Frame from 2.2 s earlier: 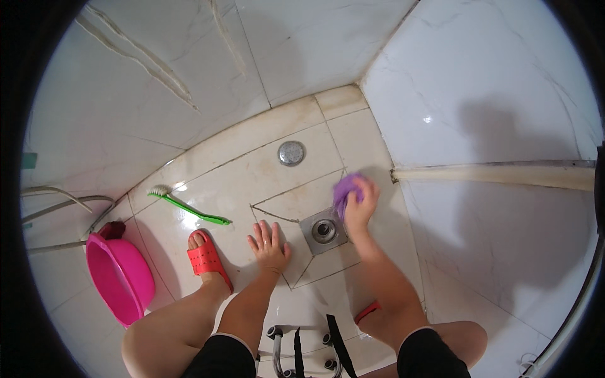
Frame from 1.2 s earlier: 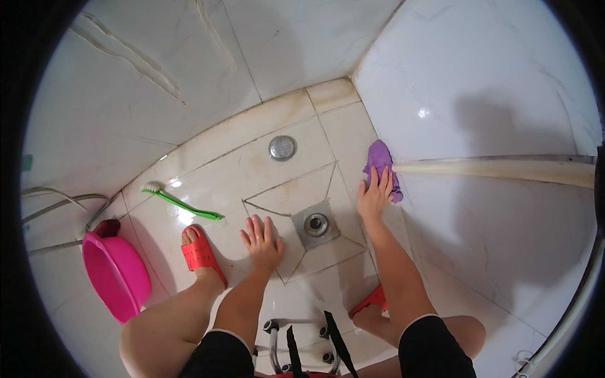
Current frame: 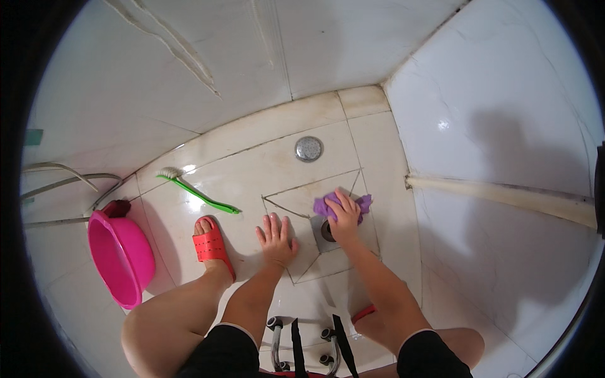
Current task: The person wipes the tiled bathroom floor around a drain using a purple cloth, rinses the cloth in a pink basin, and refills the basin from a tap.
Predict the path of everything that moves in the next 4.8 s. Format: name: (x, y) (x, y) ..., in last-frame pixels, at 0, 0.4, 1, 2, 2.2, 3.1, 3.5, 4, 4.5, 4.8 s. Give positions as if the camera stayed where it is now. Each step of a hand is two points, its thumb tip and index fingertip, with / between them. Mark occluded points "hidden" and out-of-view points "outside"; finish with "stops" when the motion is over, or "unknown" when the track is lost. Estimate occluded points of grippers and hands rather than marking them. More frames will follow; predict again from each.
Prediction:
purple cloth: (338, 205) (373, 130) (407, 219) (333, 251) (298, 271) (345, 231) (338, 269) (353, 266) (357, 233) (357, 221)
left hand: (292, 241)/(284, 218) (293, 241)/(284, 218) (293, 240)/(285, 217) (288, 231)/(283, 211) (279, 239)/(274, 223) (281, 256)/(269, 248) (317, 245)/(348, 253) (354, 262)/(366, 259) (372, 254)/(368, 244) (373, 239)/(363, 227)
right hand: (331, 216)/(329, 200) (364, 143)/(370, 126) (399, 232)/(407, 220) (331, 266)/(334, 255) (305, 283)/(299, 273) (351, 236)/(359, 227) (342, 275)/(353, 269) (353, 255)/(346, 250) (339, 248)/(345, 242) (339, 229)/(348, 229)

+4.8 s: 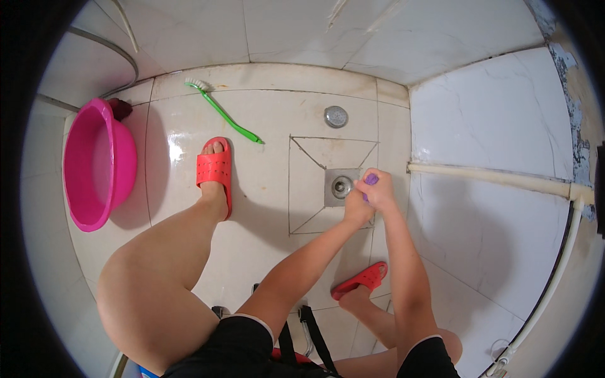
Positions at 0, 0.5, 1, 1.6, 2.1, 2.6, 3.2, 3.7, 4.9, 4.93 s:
purple cloth: (371, 181) (372, 193) (390, 206) (380, 175) (384, 194) (398, 263) outside outside outside outside
left hand: (379, 202)/(370, 191) (374, 201)/(362, 193) (394, 218)/(399, 214) (389, 201)/(381, 200) (381, 199)/(377, 189) (389, 275)/(391, 235) outside/(346, 364) outside outside/(295, 375) outside/(291, 377)
right hand: (356, 183)/(364, 185) (370, 174)/(371, 181) (386, 193)/(387, 194) (369, 174)/(375, 181) (393, 175)/(385, 186) (431, 273)/(420, 253) outside outside outside outside

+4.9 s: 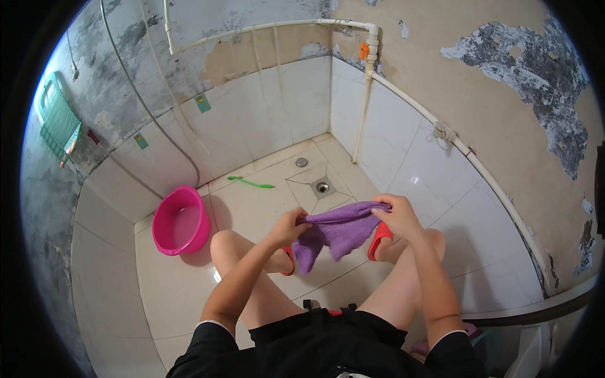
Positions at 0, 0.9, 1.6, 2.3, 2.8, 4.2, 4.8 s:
purple cloth: (337, 231) (337, 225) (334, 207) (332, 229) (332, 221) (451, 245) (419, 285)
left hand: (311, 227)/(306, 219) (282, 229)/(281, 220) (252, 165)/(282, 172) (270, 217)/(280, 207) (300, 215)/(307, 208) (371, 231)/(373, 230) (341, 280)/(334, 262)
right hand: (375, 211)/(371, 205) (387, 217)/(390, 207) (414, 176)/(391, 177) (397, 219)/(387, 208) (369, 216)/(352, 213) (471, 246)/(460, 235) (419, 285)/(425, 289)

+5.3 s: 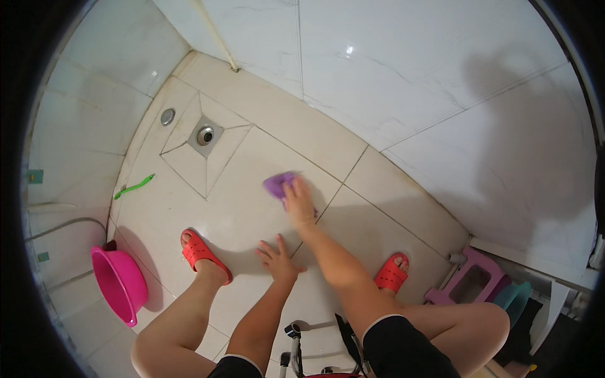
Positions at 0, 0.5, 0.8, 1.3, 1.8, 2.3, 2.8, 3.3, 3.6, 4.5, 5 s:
purple cloth: (281, 185) (439, 214) (381, 169) (327, 232) (315, 233) (245, 179) (265, 216) (182, 234) (198, 154) (184, 265) (154, 273)
left hand: (304, 270)/(277, 236) (307, 271)/(280, 237) (303, 272)/(276, 239) (304, 266)/(282, 238) (275, 260)/(272, 242) (251, 255)/(226, 233) unknown
right hand: (289, 196)/(293, 181) (432, 207)/(437, 212) (362, 171)/(371, 169) (320, 237)/(326, 224) (313, 232)/(321, 220) (251, 192)/(250, 177) (264, 225)/(266, 209) (185, 234)/(181, 232) (204, 163)/(200, 152) (183, 245)/(175, 254) (144, 260)/(144, 265)

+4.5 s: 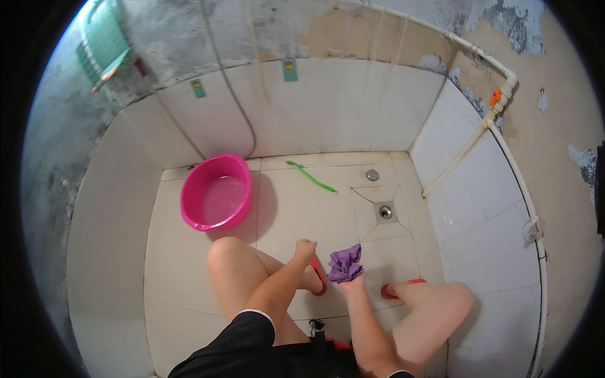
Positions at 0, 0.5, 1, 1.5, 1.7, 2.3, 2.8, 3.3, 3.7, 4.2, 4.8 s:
purple cloth: (345, 264) (313, 245) (240, 219) (250, 207) (256, 211) (311, 249) (334, 255) (347, 256) (329, 254) (339, 251) (344, 252)
pink plastic basin: (216, 193) (216, 193) (227, 192) (247, 200) (264, 212) (337, 243) (346, 242) stops
left hand: (320, 244)/(318, 246) (309, 229)/(308, 233) (232, 221)/(236, 225) (238, 207)/(240, 209) (246, 208)/(247, 209) (308, 233)/(313, 237) (329, 243)/(336, 248) (330, 246)/(323, 240) (328, 266)/(324, 249) (327, 246)/(328, 250) (340, 242)/(342, 240)
right hand: (357, 256)/(353, 256) (324, 235)/(313, 234) (252, 211)/(250, 215) (277, 214)/(276, 215) (302, 227)/(301, 227) (378, 260)/(376, 260) (341, 256)/(344, 246) (368, 249)/(369, 245) (338, 257)/(342, 243) (345, 257)/(350, 245) (350, 238)/(354, 241)

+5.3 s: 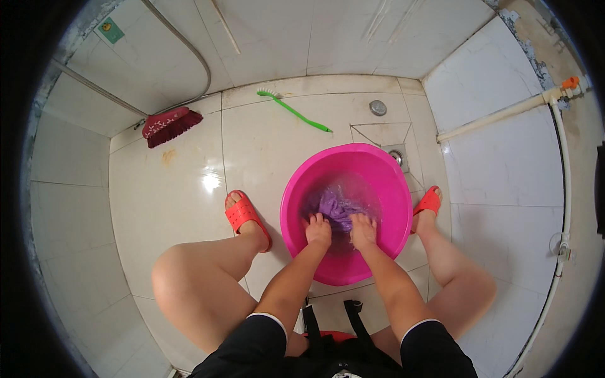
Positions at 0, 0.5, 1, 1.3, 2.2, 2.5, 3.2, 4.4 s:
purple cloth: (337, 210) (346, 222) (347, 214) (330, 217) (337, 222) (360, 206) (335, 212) (337, 218)
left hand: (324, 232)/(322, 220) (319, 212)/(315, 200) (332, 220)/(320, 216) (327, 198)/(337, 207) (327, 215)/(323, 221) (316, 191)/(309, 192) (314, 201)/(302, 197) (306, 212)/(306, 218)
right hand: (350, 230)/(348, 220) (365, 209)/(368, 203) (351, 223)/(358, 210) (326, 214)/(330, 215) (344, 214)/(348, 218) (410, 204)/(412, 208) (338, 221)/(340, 209) (323, 234)/(319, 219)

